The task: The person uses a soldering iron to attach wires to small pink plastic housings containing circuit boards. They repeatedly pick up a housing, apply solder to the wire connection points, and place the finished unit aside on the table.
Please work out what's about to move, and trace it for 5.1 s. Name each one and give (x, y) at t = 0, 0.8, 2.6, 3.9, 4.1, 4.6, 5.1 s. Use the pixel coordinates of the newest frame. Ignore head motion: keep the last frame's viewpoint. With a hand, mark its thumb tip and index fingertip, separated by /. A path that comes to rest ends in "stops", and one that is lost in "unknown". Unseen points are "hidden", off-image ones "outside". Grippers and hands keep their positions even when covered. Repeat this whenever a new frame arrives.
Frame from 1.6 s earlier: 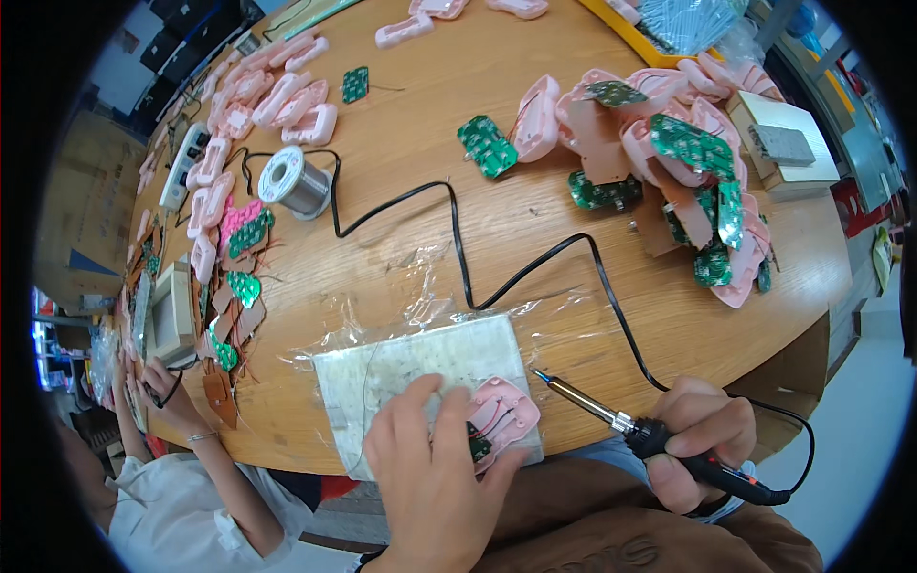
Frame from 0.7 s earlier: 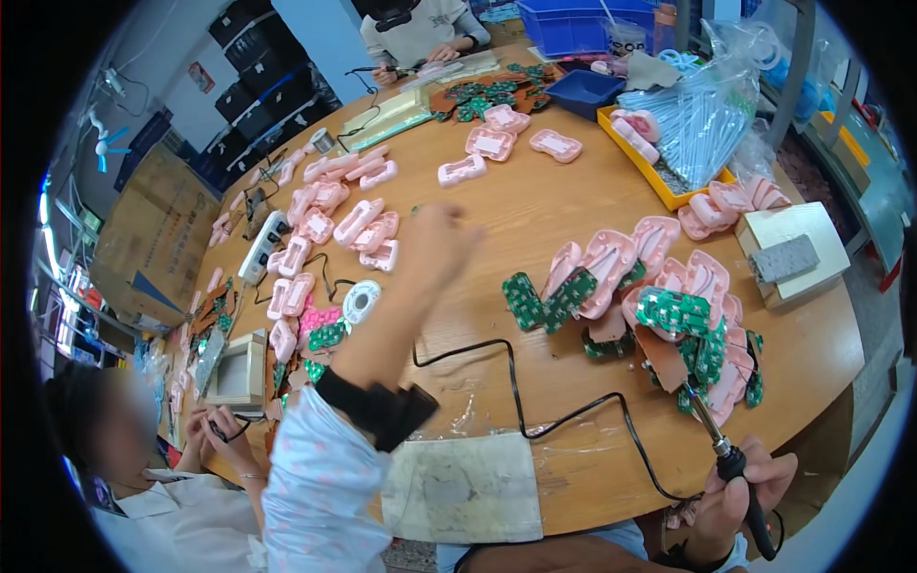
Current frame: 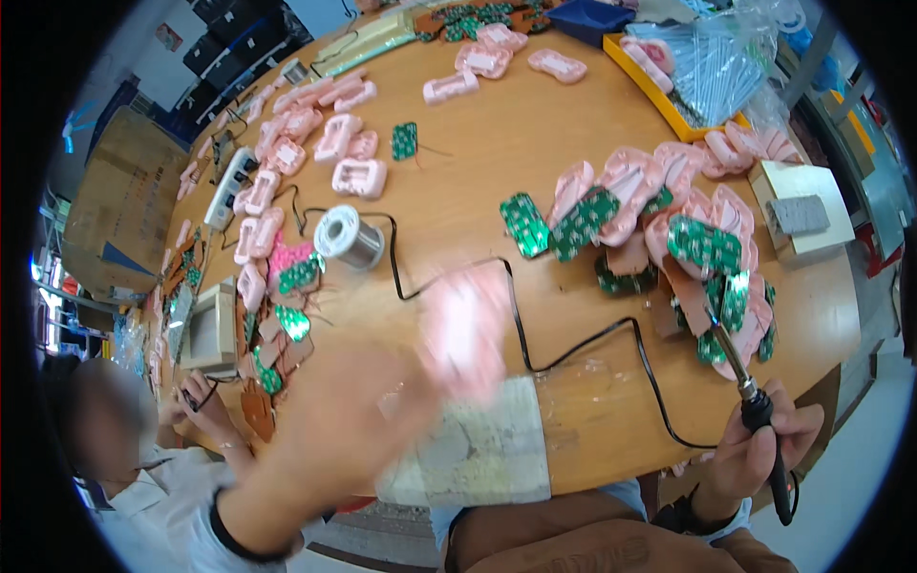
black soldering iron: (757, 411) (707, 445) (600, 475) (617, 479) (634, 472) (661, 481) (661, 477)
pink plastic housing: (464, 332) (480, 460) (491, 451) (485, 454) (489, 458) (492, 495) (499, 500)
thin silver solder wire: hidden (464, 371) (495, 451) hidden hidden hidden hidden
left hand: (414, 417)/(428, 396) (477, 384)/(462, 343) (496, 464)/(487, 453) (493, 475)/(473, 449) (490, 487)/(467, 436) (496, 499)/(451, 482) (495, 500)/(460, 493)
right hand: (768, 434)/(782, 418) (713, 467)/(741, 446) (595, 495)/(609, 481) (613, 501)/(636, 480) (632, 496)/(658, 472) (659, 498)/(686, 479) (660, 496)/(686, 477)

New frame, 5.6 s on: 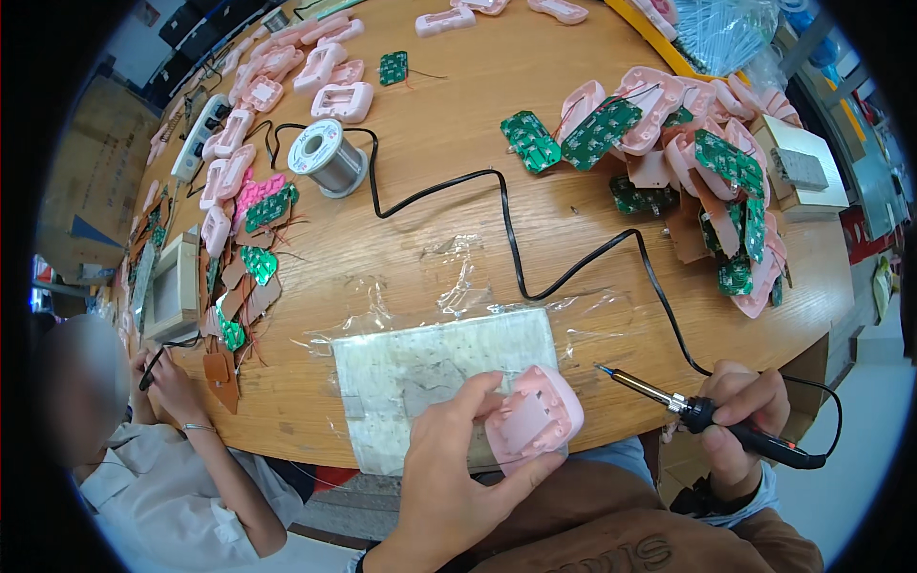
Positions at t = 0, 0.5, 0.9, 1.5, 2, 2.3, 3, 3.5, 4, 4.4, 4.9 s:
black soldering iron: (698, 414) (694, 405) (693, 404) (697, 402) (692, 400) (691, 401) (690, 401) (695, 397) (693, 402) (655, 420) (633, 423)
pink plastic housing: (532, 420) (540, 410) (540, 410) (409, 339) (406, 359) (415, 382) (433, 402) (496, 377) stops
left hand: (547, 461)/(496, 387) (548, 458)/(497, 408) (552, 458)/(496, 410) (314, 332)/(393, 287) (321, 354)/(405, 288) (345, 412)/(427, 307) (360, 449)/(444, 327) (513, 419)/(506, 368) (506, 402)/(503, 387) (517, 394)/(513, 382) (517, 399)/(514, 382)
right hand: (700, 437)/(726, 411) (697, 430)/(724, 401) (696, 428)/(725, 398) (702, 426)/(728, 395) (697, 422)/(723, 392) (697, 424)/(720, 396) (694, 424)/(720, 395) (700, 416)/(725, 396) (693, 426)/(721, 401) (649, 444)/(671, 428) (628, 448)/(646, 439)

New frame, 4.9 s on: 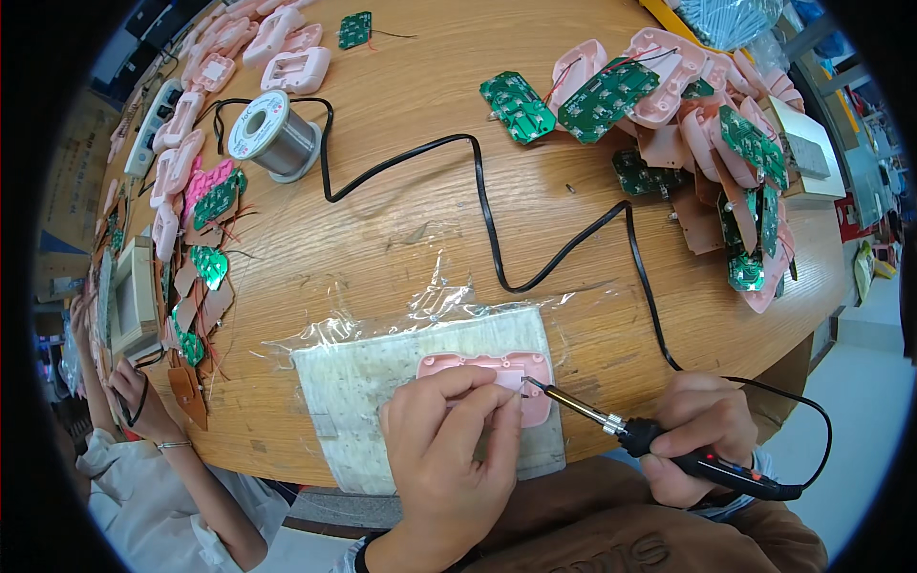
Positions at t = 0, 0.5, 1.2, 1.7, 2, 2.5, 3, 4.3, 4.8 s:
black soldering iron: (639, 437) (654, 432) (628, 455) (691, 406) (679, 382) (708, 376) (686, 313) (687, 442) (629, 457)
green circuit board with wires: (219, 198) (219, 198) (219, 198) (219, 198) (224, 194) (203, 228) (456, 507) (472, 445) (479, 441)
thin silver solder wire: (519, 390) (516, 399) (519, 400) (442, 386) (387, 373) stops
left hand: (507, 410)/(503, 395) (504, 417)/(498, 405) (507, 417)/(504, 404) (285, 254)/(283, 230) (219, 215)/(211, 184) (227, 244)/(201, 228) (485, 521)/(416, 479) (505, 417)/(499, 413) (503, 414)/(500, 409)
right hand: (633, 463)/(654, 455) (649, 454)/(670, 441) (626, 473)/(647, 470) (692, 430)/(721, 404) (682, 407)/(711, 382) (720, 410)/(733, 362) (622, 450)/(684, 350) (674, 472)/(713, 441) (634, 483)/(650, 471)

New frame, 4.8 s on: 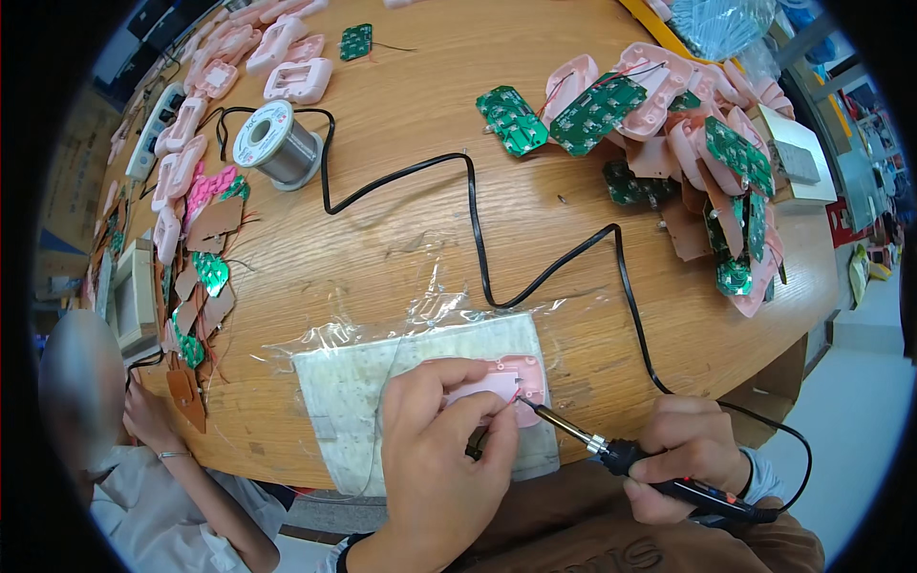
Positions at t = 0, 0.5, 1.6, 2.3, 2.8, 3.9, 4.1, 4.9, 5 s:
black soldering iron: (622, 457) (642, 443) (636, 435) (624, 435) (666, 424) (796, 411) (827, 390) (798, 306) (806, 309)
pink plastic housing: (486, 391) (485, 392) (484, 392) (484, 392) (483, 393) (583, 304) (727, 102) (710, 93) (710, 93)
green circuit board with wires: (474, 443) (471, 444) hidden hidden hidden (623, 402) (736, 206) (761, 152) (761, 152)
left hand: (498, 416)/(495, 411) (496, 415)/(494, 409) (494, 407)/(493, 407) (500, 406)/(499, 406) (494, 408)/(490, 409) (611, 358)/(577, 242) (777, 149)/(706, 92) (319, 83)/(294, 76) (286, 64)/(275, 66)
right hand: (627, 482)/(642, 469) (640, 467)/(665, 451) (635, 462)/(660, 444) (628, 459)/(645, 445) (663, 456)/(692, 428) (783, 448)/(816, 414) (837, 421)/(837, 399) (815, 332)/(815, 320) (822, 336)/(821, 323)

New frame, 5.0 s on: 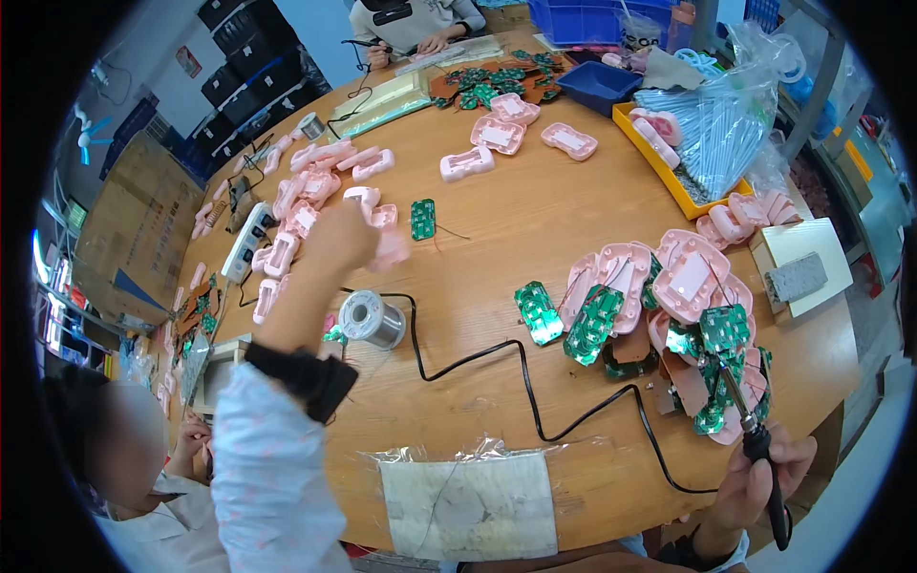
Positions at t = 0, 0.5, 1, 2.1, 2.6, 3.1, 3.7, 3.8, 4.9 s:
black soldering iron: (757, 443) (732, 478) (687, 507) (600, 544) (613, 547) (608, 548) (621, 542) (620, 543) (659, 492)
pink plastic housing: (387, 249) (515, 510) (513, 522) (521, 516) (521, 517) (521, 517) (520, 517) (521, 517) (514, 523)
thin silver solder wire: hidden hidden (478, 427) (526, 517) (530, 523) (530, 522) (532, 520) (532, 520) (436, 485)
left hand: (369, 238)/(359, 234) (481, 503)/(476, 495) (477, 443)/(472, 434) (511, 526)/(507, 524) (518, 533)/(515, 528) (517, 529)/(513, 526) (523, 530)/(520, 526) (523, 530)/(519, 525) (358, 361)/(349, 346)
right hand: (764, 465)/(776, 450) (738, 502)/(756, 478) (683, 532)/(714, 506) (601, 560)/(609, 554) (614, 562)/(623, 552) (610, 563)/(620, 554) (623, 558)/(635, 546) (622, 558)/(633, 546) (661, 506)/(683, 490)

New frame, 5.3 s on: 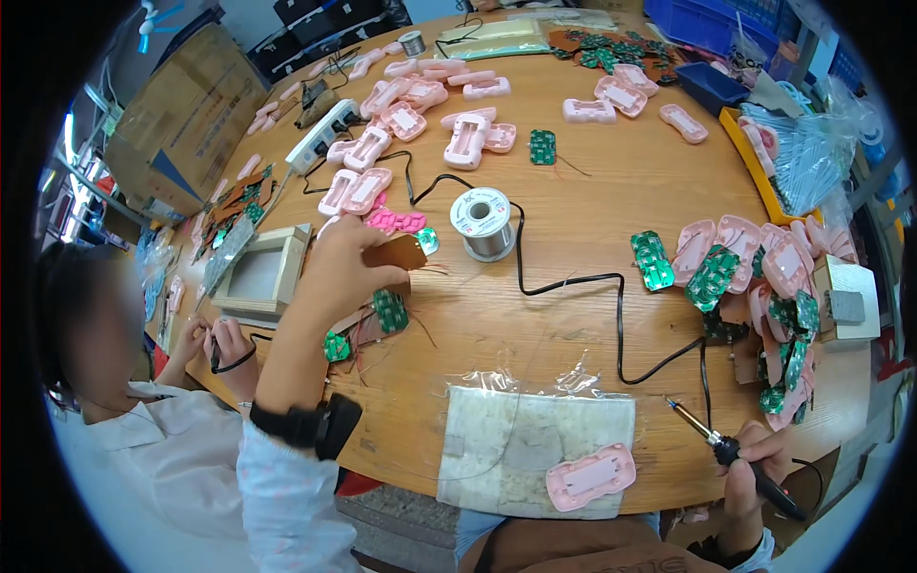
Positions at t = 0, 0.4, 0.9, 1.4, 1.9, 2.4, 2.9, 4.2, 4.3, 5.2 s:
black soldering iron: (728, 451) (723, 433) (712, 458) (678, 480) (683, 464) (707, 490) (670, 515) (684, 504) (678, 504) (682, 497)
brown-backed circuit board with wires: (394, 254) (550, 450) (639, 526) (622, 537) hidden hidden hidden hidden hidden hidden
left hand: (402, 283)/(388, 247) (544, 449)/(521, 430) (611, 509)/(611, 481) (602, 480)/(604, 457) (590, 504)/(587, 498) (593, 481)/(591, 477) stops
right hand: (732, 466)/(750, 451) (674, 510)/(700, 457) (651, 503)/(696, 492) (629, 520)/(659, 508) (650, 500)/(661, 481) (683, 526)/(712, 499) (664, 536)/(682, 526) (679, 526)/(699, 511) (674, 525)/(695, 510) (679, 517)/(697, 503)

